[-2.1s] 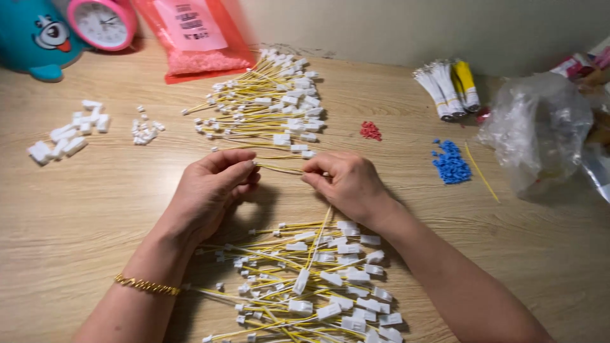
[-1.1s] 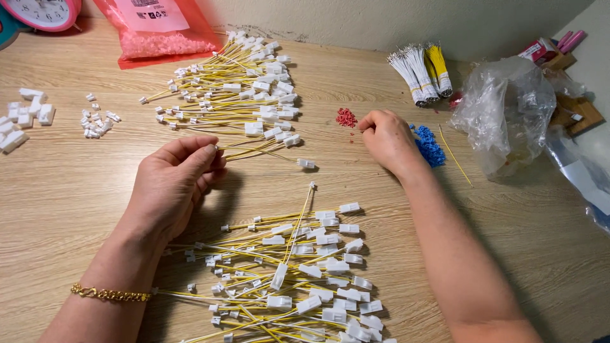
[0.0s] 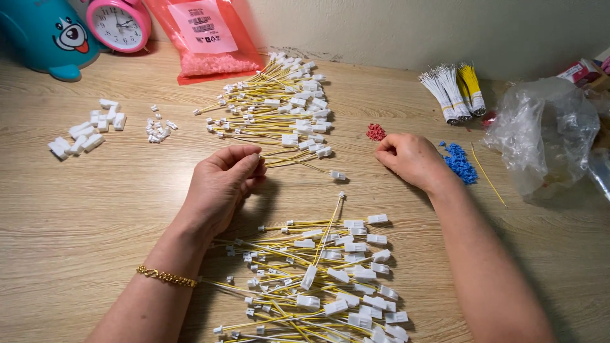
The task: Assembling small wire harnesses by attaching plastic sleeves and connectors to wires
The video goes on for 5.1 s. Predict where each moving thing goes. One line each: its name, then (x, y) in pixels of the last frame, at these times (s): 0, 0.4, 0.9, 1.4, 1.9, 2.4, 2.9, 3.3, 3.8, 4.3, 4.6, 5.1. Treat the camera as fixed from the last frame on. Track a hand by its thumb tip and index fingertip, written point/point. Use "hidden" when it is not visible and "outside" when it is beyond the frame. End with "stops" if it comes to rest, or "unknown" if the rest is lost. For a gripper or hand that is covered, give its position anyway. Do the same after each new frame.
yellow wire harness with white connectors: (300, 163) (301, 163) (291, 161) (277, 161) hidden hidden hidden hidden hidden hidden (294, 160) (295, 161)
tiny red plastic clip: hidden (382, 141) (288, 150) (277, 157) (269, 157) (268, 160) (266, 160) (267, 161) (267, 162) hidden hidden hidden
left hand: (258, 156)/(258, 150) (259, 156)/(259, 149) (263, 158)/(263, 150) (262, 157)/(262, 150) (262, 157)/(258, 146) (266, 159)/(260, 147) (263, 160)/(257, 146) (263, 162)/(258, 146) (263, 162)/(259, 145) (266, 158)/(259, 138) (248, 146)/(238, 134) (247, 146)/(242, 136)
right hand: (379, 157)/(380, 154) (382, 149)/(385, 145) (291, 148)/(288, 147) (279, 164)/(278, 153) (274, 161)/(269, 154) (271, 165)/(270, 159) (269, 163)/(265, 159) (268, 166)/(265, 160) (277, 167)/(271, 158) (273, 162)/(265, 155) (318, 202)/(307, 203) (306, 270)/(299, 264)

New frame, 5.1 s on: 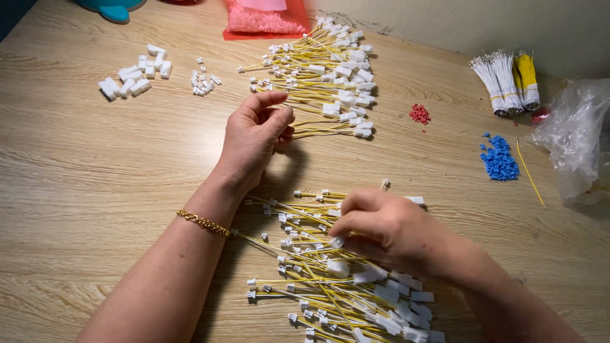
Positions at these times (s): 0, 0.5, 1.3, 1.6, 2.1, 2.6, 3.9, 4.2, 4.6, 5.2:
yellow wire harness with white connectors: (358, 217) (363, 122) (369, 120) (365, 123) (361, 124) (342, 131) (345, 132) (321, 129) (320, 128) (346, 129)
tiny red plastic clip: hidden hidden hidden hidden hidden hidden (368, 126) (330, 122) (325, 120) (314, 122)
left hand: (291, 108)/(287, 98) (300, 115)/(314, 120) (309, 128)/(314, 127) (308, 127)/(310, 126) (305, 124)/(307, 129) (301, 121)/(302, 128) (306, 122)/(307, 128) stops
right hand: (343, 237)/(335, 230) (406, 121)/(410, 105) (413, 123)/(423, 106) (406, 131)/(417, 115) (399, 121)/(405, 108) (449, 133)/(435, 125) (371, 123)/(366, 119) (332, 122)/(329, 119) (326, 125)/(326, 116) (314, 126)/(310, 104)

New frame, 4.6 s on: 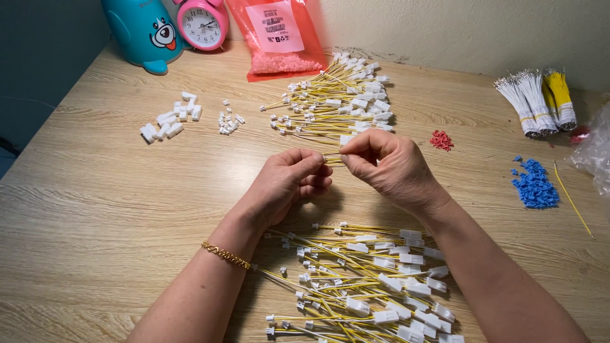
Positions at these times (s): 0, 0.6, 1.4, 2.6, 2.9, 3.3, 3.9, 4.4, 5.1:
yellow wire harness with white connectors: (336, 160) (362, 162) hidden hidden hidden hidden (356, 160) stops
yellow wire harness with white connectors: hidden hidden hidden hidden hidden hidden hidden (366, 238) (377, 186)
tiny red plastic clip: (340, 154) (328, 158) (327, 160) (328, 162) (329, 162) hidden hidden hidden hidden
left hand: (322, 155)/(324, 161) (324, 156)/(325, 163) (327, 160)/(327, 165) (324, 161)/(326, 164) (324, 160)/(327, 165) (329, 166)/(329, 168) (313, 147)/(306, 140) (310, 153)/(307, 141) (312, 149)/(321, 148)
right hand: (341, 159)/(340, 150) (329, 161)/(324, 141) (331, 160)/(321, 149) (328, 161)/(326, 160) (336, 163)/(333, 156) (337, 171)/(332, 165) (375, 222)/(377, 225) (396, 242)/(411, 240) (416, 207)/(419, 214)

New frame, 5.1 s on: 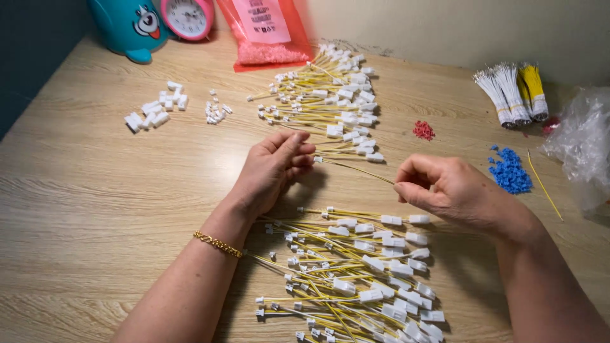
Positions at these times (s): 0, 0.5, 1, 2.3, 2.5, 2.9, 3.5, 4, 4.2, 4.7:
yellow wire harness with white connectors: (362, 171) (351, 152) (344, 151) (342, 153) (342, 153) (342, 155) (343, 157) (344, 157) (344, 158) (316, 152)
tiny red plastic clip: hidden hidden hidden hidden hidden hidden (425, 171) (423, 169) (413, 158) (319, 145)
left hand: (299, 136)/(307, 136) (303, 139)/(309, 135) (304, 142)/(307, 135) (299, 146)/(299, 136) (299, 146)/(299, 137) (299, 146)/(300, 137) (300, 147)/(300, 138) (301, 148)/(301, 139) stops
right hand: (399, 190)/(401, 197) (377, 169)/(379, 171) (377, 157)/(371, 152) (446, 141)/(434, 136) (447, 143)/(433, 140) (440, 148)/(432, 143) (443, 168)/(435, 161) (428, 166)/(426, 163) (416, 157)/(416, 153) (319, 148)/(319, 137)

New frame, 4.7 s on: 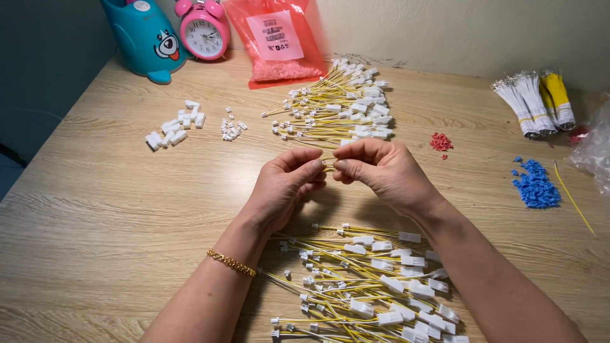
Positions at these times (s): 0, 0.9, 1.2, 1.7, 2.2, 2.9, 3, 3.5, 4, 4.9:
yellow wire harness with white connectors: (331, 168) (354, 167) hidden hidden hidden hidden hidden (367, 166) stops
yellow wire harness with white connectors: (366, 232) (366, 232) (366, 232) (366, 232) (366, 232) (366, 232) (366, 232) (366, 232) (361, 232) (367, 169)
left hand: (320, 161)/(319, 154) (318, 162)/(317, 151) (321, 163)/(318, 151) (319, 165)/(317, 152) (323, 169)/(319, 152) (326, 168)/(322, 150) (326, 166)/(321, 148) (315, 159)/(310, 145) (346, 178)/(351, 162) (315, 157)/(324, 155)
right hand: (335, 165)/(335, 154) (327, 164)/(326, 162) (324, 165)/(323, 160) (328, 168)/(325, 165) (326, 170)/(323, 169) (334, 173)/(327, 163) (336, 168)/(328, 159) (398, 237)/(397, 234) (404, 237)/(405, 232) (410, 187)/(407, 185)

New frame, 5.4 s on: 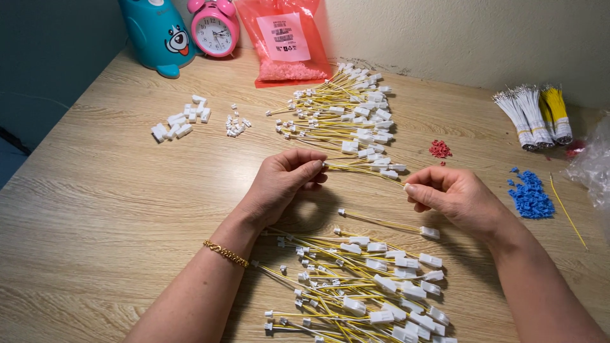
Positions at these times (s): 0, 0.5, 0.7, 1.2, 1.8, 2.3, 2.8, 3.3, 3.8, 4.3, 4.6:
yellow wire harness with white connectors: (370, 172) (353, 170) (354, 171) (356, 172) (357, 175) (359, 174) (357, 185) (336, 168) (339, 172) (345, 169) (340, 172)
tiny red plastic clip: hidden hidden hidden (445, 175) (430, 172) (428, 165) (335, 150) (320, 154) hidden hidden hidden
right hand: (409, 191)/(404, 191) (465, 172)/(453, 164) (461, 169)/(449, 163) (466, 176)/(456, 171) (436, 174)/(433, 171) (428, 171)/(429, 168) (339, 149)/(336, 146) (322, 154)/(319, 152) stops

